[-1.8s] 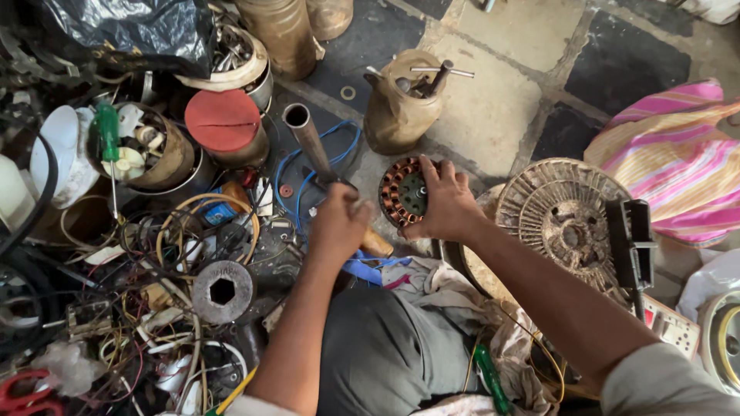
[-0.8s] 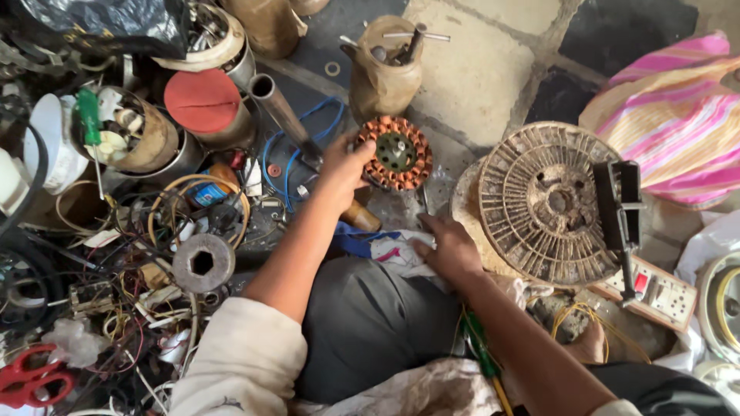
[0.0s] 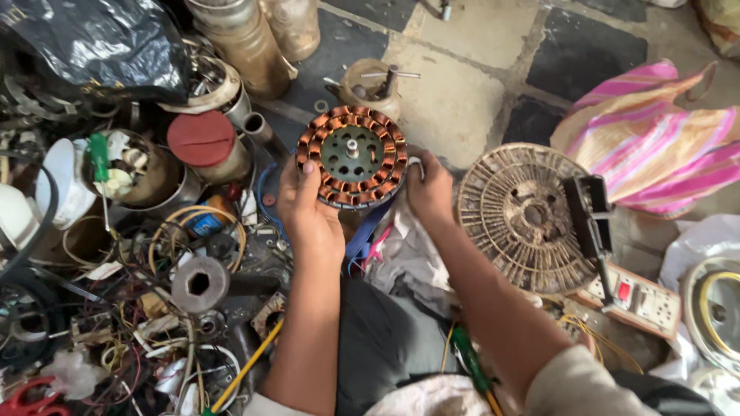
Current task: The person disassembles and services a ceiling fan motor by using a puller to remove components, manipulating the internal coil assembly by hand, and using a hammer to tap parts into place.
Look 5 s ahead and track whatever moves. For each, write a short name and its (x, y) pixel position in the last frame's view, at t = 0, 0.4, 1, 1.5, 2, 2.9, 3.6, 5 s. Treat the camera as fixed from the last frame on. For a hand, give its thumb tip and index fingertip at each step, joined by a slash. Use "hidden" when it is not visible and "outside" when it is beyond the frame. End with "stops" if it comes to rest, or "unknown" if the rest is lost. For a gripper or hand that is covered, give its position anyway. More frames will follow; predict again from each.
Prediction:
round fan stator with copper coils: (351, 156) (363, 165) (393, 190) (391, 190) (382, 172) (383, 180) (399, 195) (393, 187)
thin metal punch rod: hidden hidden hidden hidden hidden hidden (474, 231) (422, 172)
dirty white cloth rag: (407, 245) (420, 244) (414, 261) (410, 263) (410, 255) stops
left hand: (309, 164)/(308, 143) (323, 166)/(322, 149) (365, 180)/(365, 172) (364, 180)/(364, 173) (348, 175)/(359, 164) (349, 180)/(359, 168) (376, 183)/(376, 172) (414, 194)/(407, 157)
right hand: (416, 168)/(413, 156) (406, 159)/(403, 150) (412, 218)/(423, 213) (415, 211)/(425, 212) (416, 207)/(425, 204) (424, 192)/(438, 189) (517, 192)/(514, 179) (426, 166)/(425, 158)

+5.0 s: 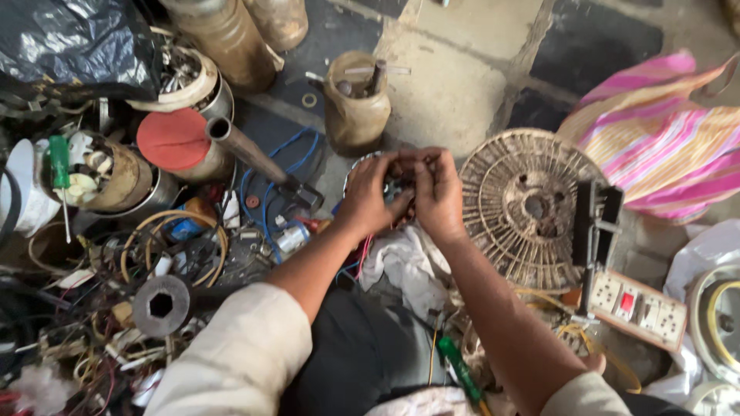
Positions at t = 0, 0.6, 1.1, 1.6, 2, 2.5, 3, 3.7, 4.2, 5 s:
round fan stator with copper coils: (383, 188) (391, 191) (389, 168) (402, 196) (395, 190) (393, 188) (392, 190) (388, 190) stops
steel hammer with pipe handle: (257, 159) (257, 159) (244, 134) (317, 166) (532, 196) (498, 203) (496, 206) (533, 177) (464, 229) (510, 220)
left hand: (405, 195)/(397, 157) (418, 185)/(405, 179) (419, 191)/(407, 187) (408, 167)/(406, 159) (417, 180)/(409, 170) (414, 179)/(406, 169) (414, 181)/(407, 169) (410, 186)/(405, 174) (402, 181)/(397, 171) (408, 183)/(401, 169)
right hand: (417, 166)/(416, 158) (414, 258)/(417, 231) (251, 175)/(244, 159) (372, 179)/(371, 155) (508, 224)/(517, 219) (489, 209)/(495, 236) (487, 213)/(492, 236) (517, 184)/(512, 212) (464, 245)/(473, 257) (478, 237)/(494, 242)

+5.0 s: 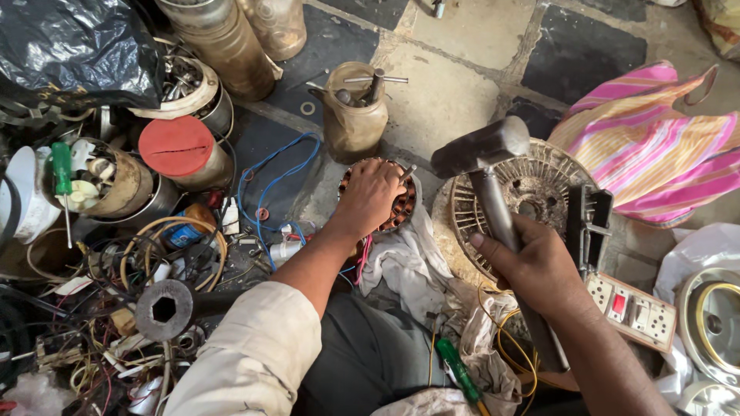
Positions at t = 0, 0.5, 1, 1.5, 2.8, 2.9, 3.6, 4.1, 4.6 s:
steel hammer with pipe handle: (505, 225) (522, 180) (536, 197) (544, 238) (544, 238) (544, 238) (544, 238) (541, 235) (472, 218)
thin metal punch rod: (406, 176) (407, 173) (390, 164) (359, 158) (394, 168) (396, 169) (405, 184) (408, 183) (404, 188)
left hand: (404, 189)/(397, 175) (402, 188)/(397, 175) (396, 179)/(388, 174) (374, 161)/(371, 160) (401, 186)/(393, 180) (403, 186)/(395, 180) (403, 196)/(397, 187) stops
right hand: (474, 242)/(489, 247) (495, 199)/(503, 198) (524, 220)/(545, 204) (404, 261)/(416, 231) (401, 205)/(408, 181) (401, 206)/(407, 183) (400, 211)/(414, 183) (519, 226)/(539, 211) (464, 224)/(471, 201)

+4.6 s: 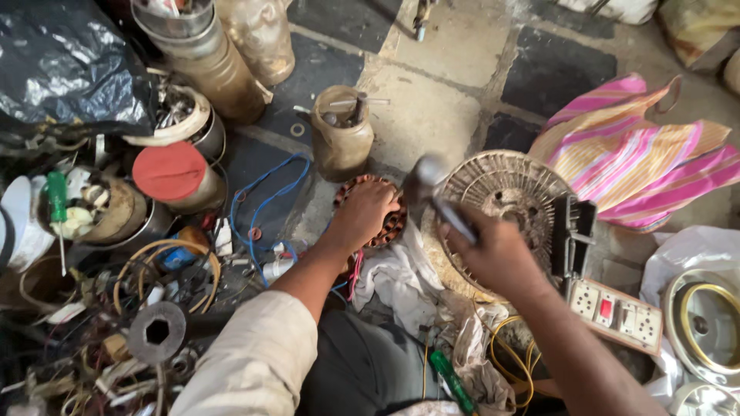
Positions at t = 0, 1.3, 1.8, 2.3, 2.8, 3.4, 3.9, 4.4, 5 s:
round fan stator with copper coils: (371, 211) (360, 206) (346, 212) (351, 201) (355, 211) (320, 210) (338, 217) (340, 219) (349, 219)
steel hammer with pipe handle: (459, 222) (445, 192) (432, 224) (523, 208) (536, 256) (528, 254) (535, 261) (541, 262) (541, 262)
thin metal punch rod: (397, 196) (385, 187) (365, 192) (368, 182) (352, 188) (273, 182) (277, 183) (278, 190) (288, 178)
left hand: (396, 208)/(391, 199) (384, 202)/(378, 189) (376, 197)/(369, 188) (375, 194)/(366, 181) (369, 199)/(356, 182) (299, 175)/(326, 174) (314, 178)/(337, 193) (315, 187)/(335, 191) (327, 185)/(331, 186)
right hand: (451, 228)/(458, 205) (441, 190)/(455, 165) (424, 222)/(430, 196) (502, 213)/(523, 181) (513, 244)/(529, 212) (509, 244)/(521, 215) (472, 234)/(488, 198) (356, 232)/(354, 199) (361, 229)/(355, 205)

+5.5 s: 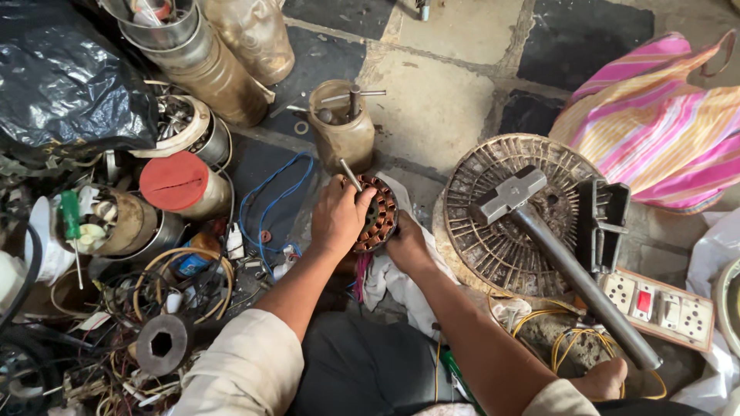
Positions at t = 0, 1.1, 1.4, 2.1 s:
round fan stator with copper coils: (367, 214) (358, 206) (381, 213) (379, 212)
thin metal punch rod: (350, 176) (311, 168) (372, 176) (384, 175)
dirty white cloth rag: (399, 272) (408, 247) (406, 276) (409, 276)
left hand: (374, 190)/(356, 190) (346, 177)/(338, 179) (392, 189)/(372, 182) (395, 203)/(379, 174)
right hand: (384, 233)/(380, 214) (385, 257)/(381, 224) (408, 244)/(403, 225) (388, 176)/(393, 167)

